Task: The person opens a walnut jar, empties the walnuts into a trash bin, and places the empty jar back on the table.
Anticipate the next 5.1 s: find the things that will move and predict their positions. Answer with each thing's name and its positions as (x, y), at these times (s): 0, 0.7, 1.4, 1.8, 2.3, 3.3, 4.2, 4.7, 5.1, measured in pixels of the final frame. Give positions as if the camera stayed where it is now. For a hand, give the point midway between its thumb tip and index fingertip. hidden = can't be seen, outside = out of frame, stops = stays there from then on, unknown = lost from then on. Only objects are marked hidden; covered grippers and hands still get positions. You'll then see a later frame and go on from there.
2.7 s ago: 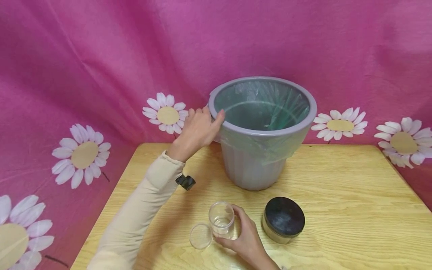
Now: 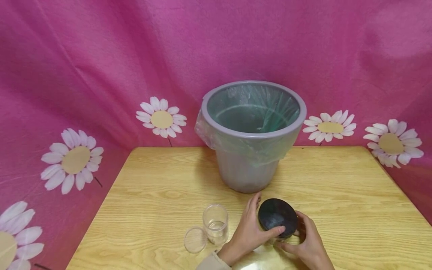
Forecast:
clear walnut jar with maroon label: (279, 230) (281, 229) (282, 227) (281, 223) (280, 215) (277, 209) (281, 206) (281, 204) (280, 202)
black round jar lid: (278, 218) (280, 218) (279, 216) (277, 210) (270, 205) (264, 202) (263, 203) (262, 201) (261, 200)
left hand: (272, 204) (279, 212) (281, 214) (280, 214) (273, 202) (268, 198) stops
right hand: (284, 222) (278, 218) (279, 215) (278, 212) (274, 207) (269, 202) (272, 200) (270, 197) (269, 195)

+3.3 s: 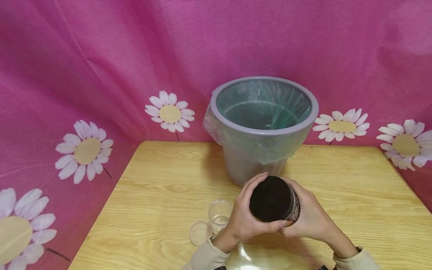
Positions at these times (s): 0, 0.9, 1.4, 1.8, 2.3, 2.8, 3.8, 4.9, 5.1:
clear walnut jar with maroon label: (284, 208) (289, 204) (288, 203) stops
left hand: (275, 196) (277, 202) (278, 201) (276, 199) (274, 197) (278, 206) (273, 201) stops
right hand: (276, 200) (279, 198) (277, 195) (277, 194) stops

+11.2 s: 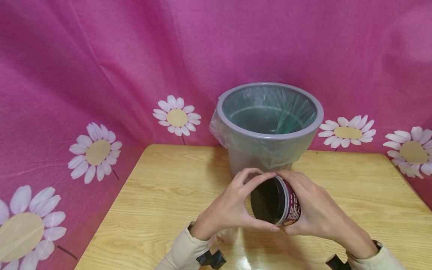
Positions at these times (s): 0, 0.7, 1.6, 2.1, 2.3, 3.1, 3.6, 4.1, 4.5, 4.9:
left hand: (275, 200) (274, 203) (275, 203) (275, 206) (274, 204) (275, 204) (274, 200) (275, 203) (275, 199) (273, 191)

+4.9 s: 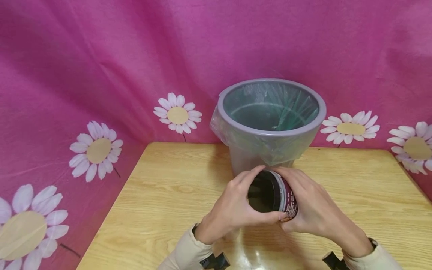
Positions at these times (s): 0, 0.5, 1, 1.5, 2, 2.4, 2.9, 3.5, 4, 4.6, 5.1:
left hand: (275, 189) (276, 202) (276, 197) (275, 195) (274, 197) (277, 203) (276, 206) (276, 205) (277, 210) (276, 204) (278, 203)

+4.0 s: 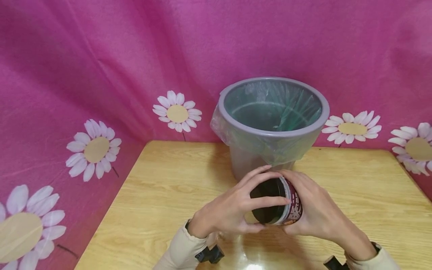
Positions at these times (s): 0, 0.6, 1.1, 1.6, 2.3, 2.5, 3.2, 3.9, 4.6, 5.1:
clear walnut jar with maroon label: (291, 203) (292, 203) (292, 204) (293, 203) (291, 200) (291, 199) (296, 198) (302, 195) (313, 194) (315, 193)
black round jar lid: (267, 200) (269, 200) (269, 200) (269, 199) (264, 196) (263, 196) (261, 195) (258, 199) (263, 207) (272, 224)
left hand: (278, 212) (278, 206) (279, 205) (278, 203) (276, 200) (275, 199) (273, 197) (265, 196) (270, 205) (277, 223)
right hand: (279, 196) (281, 196) (280, 197) (280, 197) (282, 196) (284, 195) (294, 196) (300, 192) (311, 192) (314, 191)

